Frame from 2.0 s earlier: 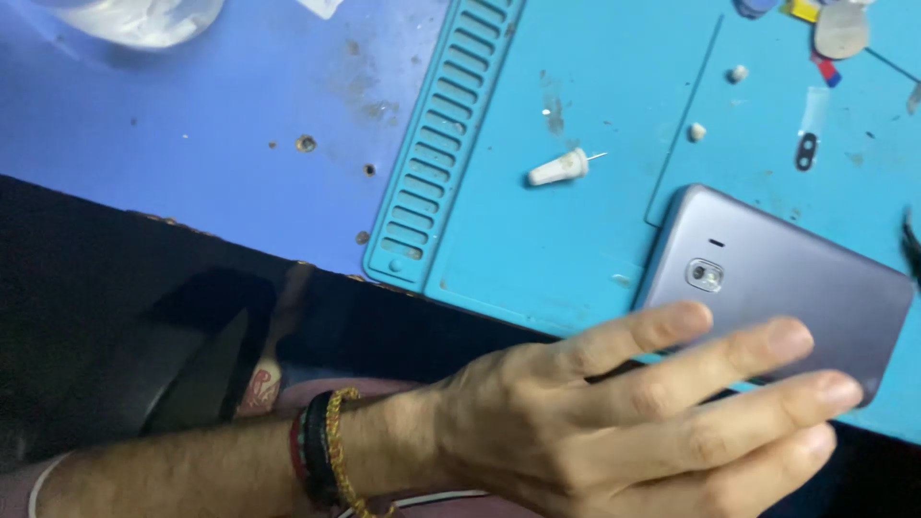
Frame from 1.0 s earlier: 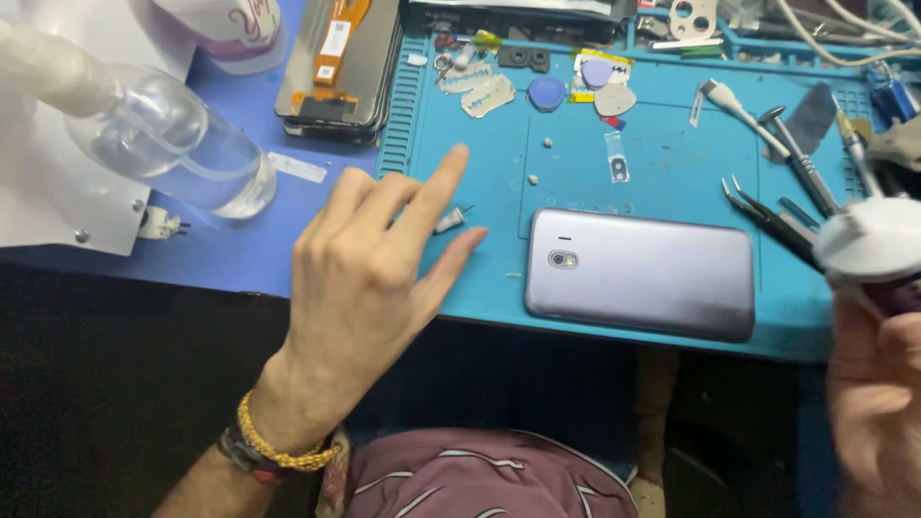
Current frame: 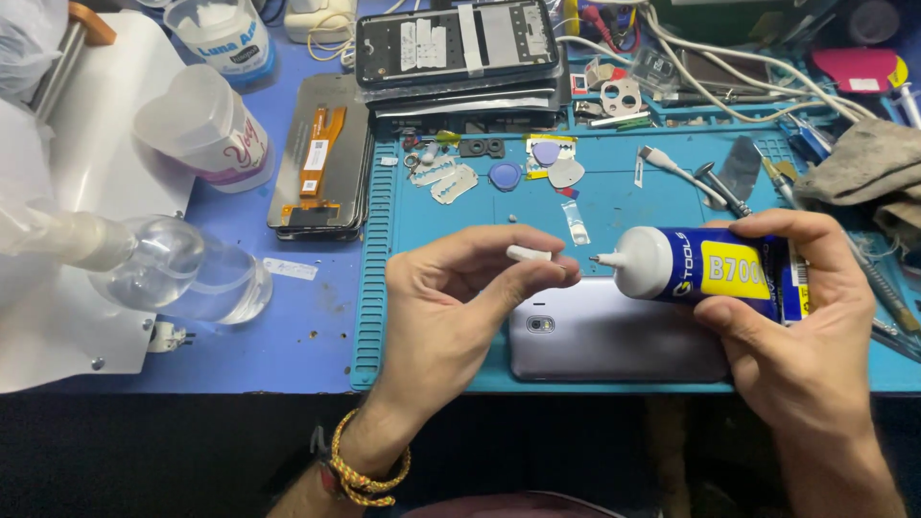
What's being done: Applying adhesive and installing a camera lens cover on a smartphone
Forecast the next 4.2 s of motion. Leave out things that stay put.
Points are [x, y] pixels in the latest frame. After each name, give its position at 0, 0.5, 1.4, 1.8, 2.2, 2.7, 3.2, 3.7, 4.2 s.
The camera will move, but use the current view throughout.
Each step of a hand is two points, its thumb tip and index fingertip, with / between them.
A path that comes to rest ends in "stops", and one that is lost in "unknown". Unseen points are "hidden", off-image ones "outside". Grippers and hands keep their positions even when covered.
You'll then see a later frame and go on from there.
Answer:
blue and yellow B7000 glue tube: [711, 268] [704, 274] [706, 284] [710, 295] [704, 308] [719, 283] [693, 289] [688, 298] [693, 298]
white glue cap with pin: [530, 255] [543, 256] [544, 250] [534, 258] [580, 291] [590, 258] [572, 271] [580, 286] [579, 293]
left hand: [558, 269]/[556, 248] [539, 248]/[565, 245] [546, 248]/[564, 241] [546, 259]/[559, 245] [590, 304]/[596, 276] [533, 296]/[515, 332] [548, 272]/[526, 178] [539, 277]/[589, 270] [569, 301]/[573, 285]
right hand: [699, 305]/[749, 234] [689, 312]/[742, 239] [680, 321]/[759, 250] [674, 332]/[768, 266] [669, 343]/[756, 274] [688, 309]/[767, 247] [661, 321]/[740, 259] [663, 332]/[726, 258] [665, 329]/[725, 249]

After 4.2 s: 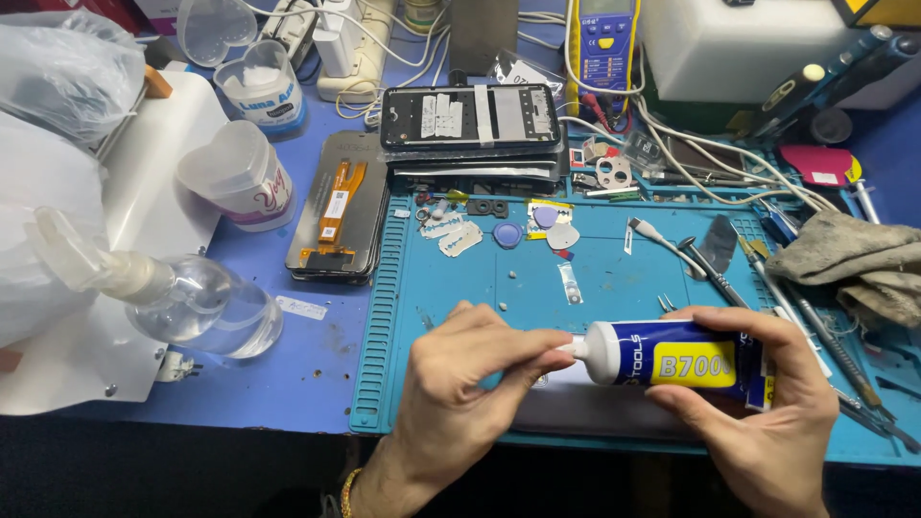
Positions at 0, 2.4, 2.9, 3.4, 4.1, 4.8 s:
black curved tweezers: [669, 305] [669, 305] [669, 305] [723, 343] [659, 370] [599, 395]
left hand: [565, 357]/[570, 342] [391, 353]/[416, 330] [516, 353]/[499, 277] [551, 426]/[519, 319] [544, 443]/[501, 305] [542, 457]/[478, 337]
right hand: [652, 387]/[706, 317] outside [875, 224]/[865, 209] [702, 350]/[703, 325] [701, 339]/[691, 291] [626, 383]/[598, 377]

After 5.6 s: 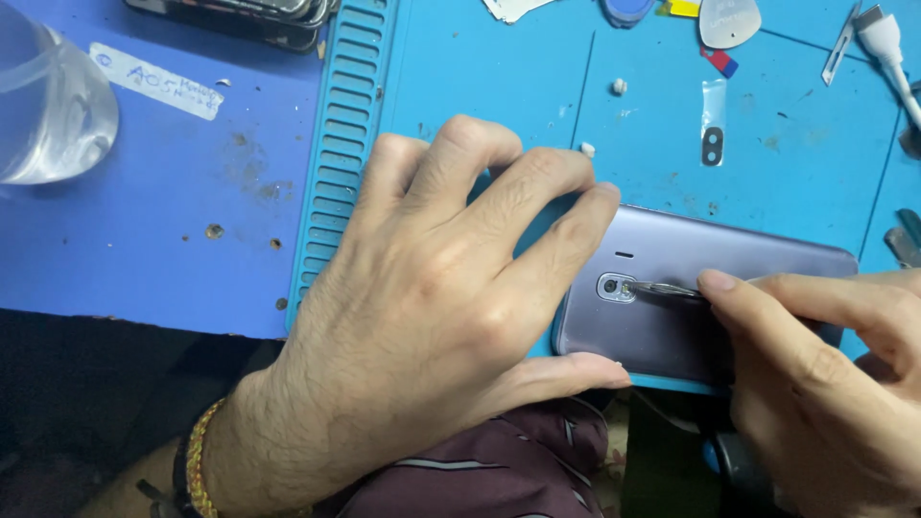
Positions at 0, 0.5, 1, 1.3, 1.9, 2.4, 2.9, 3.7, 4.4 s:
black curved tweezers: [694, 294] [686, 301] [682, 305] [690, 296] [698, 294] [701, 306] [696, 315] [689, 312] [672, 309]
right hand: [748, 293]/[715, 283] [754, 294]/[710, 293] [741, 296]/[706, 296] [758, 289]/[715, 284] [770, 300]/[729, 277] [765, 332]/[729, 286] [783, 329]/[726, 296] [764, 322]/[717, 291] [748, 318]/[696, 296]

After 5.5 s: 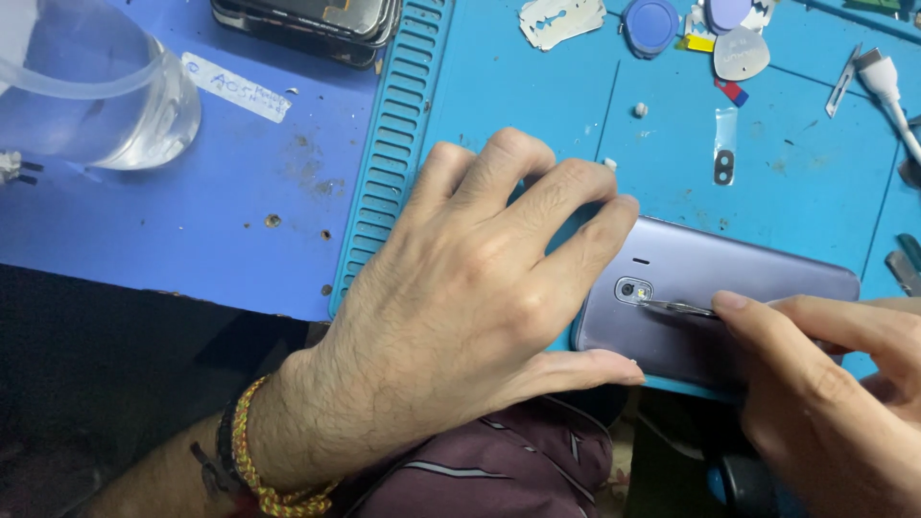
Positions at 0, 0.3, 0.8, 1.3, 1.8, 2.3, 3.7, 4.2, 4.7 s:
black curved tweezers: [701, 311] [682, 309] [683, 301] [686, 294] [691, 296] [700, 296] [709, 299] [710, 303] [712, 317]
right hand: [763, 326]/[728, 295] [749, 317]/[708, 299] [759, 306]/[704, 293] [744, 295]/[710, 289] [761, 312]/[711, 277] [767, 311]/[720, 281] [776, 316]/[739, 295] [793, 315]/[735, 295] [782, 340]/[738, 304]

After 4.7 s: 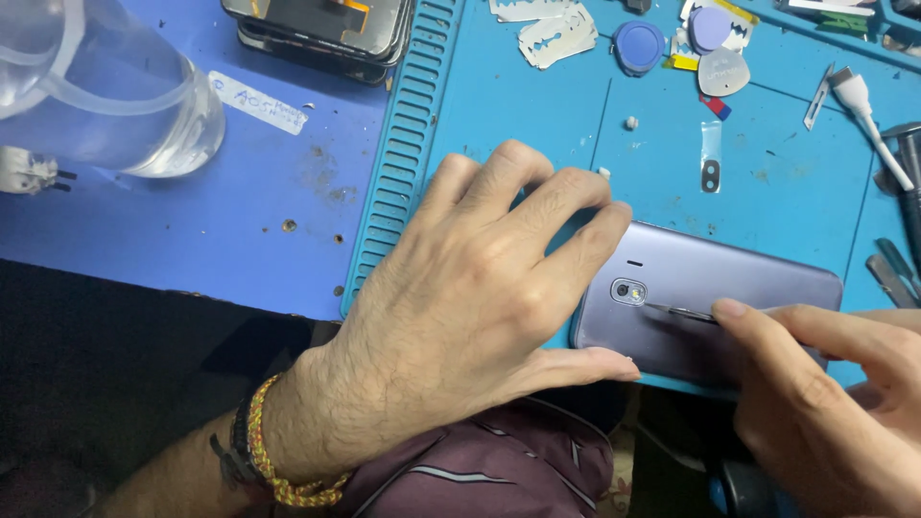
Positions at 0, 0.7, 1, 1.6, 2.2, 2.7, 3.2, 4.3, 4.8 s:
black curved tweezers: [702, 317] [696, 311] [696, 315] [689, 314] [682, 311] [676, 311] [692, 315] [696, 302] [690, 299]
left hand: [638, 385]/[606, 220] [638, 385]/[609, 220] [641, 384]/[607, 219] [637, 385]/[612, 217] [640, 380]/[619, 216] [641, 386]/[624, 218] [640, 382]/[632, 214] stops
right hand: [768, 338]/[725, 304] [765, 316]/[722, 302] [783, 331]/[721, 310] [787, 323]/[713, 310] [775, 315]/[697, 302] [768, 310]/[691, 301] [761, 309]/[711, 297] [790, 314]/[715, 290] [781, 311]/[705, 292]

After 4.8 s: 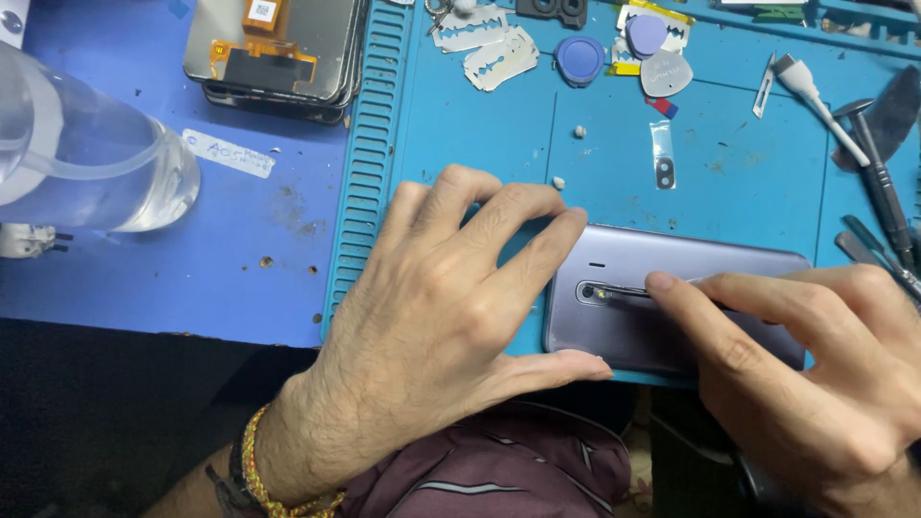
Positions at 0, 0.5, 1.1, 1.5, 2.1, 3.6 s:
black curved tweezers: [642, 292] [638, 294] [656, 294] [674, 297] [783, 385] hidden
left hand: [612, 373]/[574, 219] [612, 374]/[575, 217] [610, 376]/[577, 220] [617, 375]/[578, 220] [738, 410]/[696, 296] [568, 249]/[588, 193]
right hand: [726, 296]/[655, 283] [722, 306]/[649, 285] [745, 295]/[669, 283] [735, 291]/[694, 281] [806, 373]/[809, 352] [667, 168]/[656, 124]

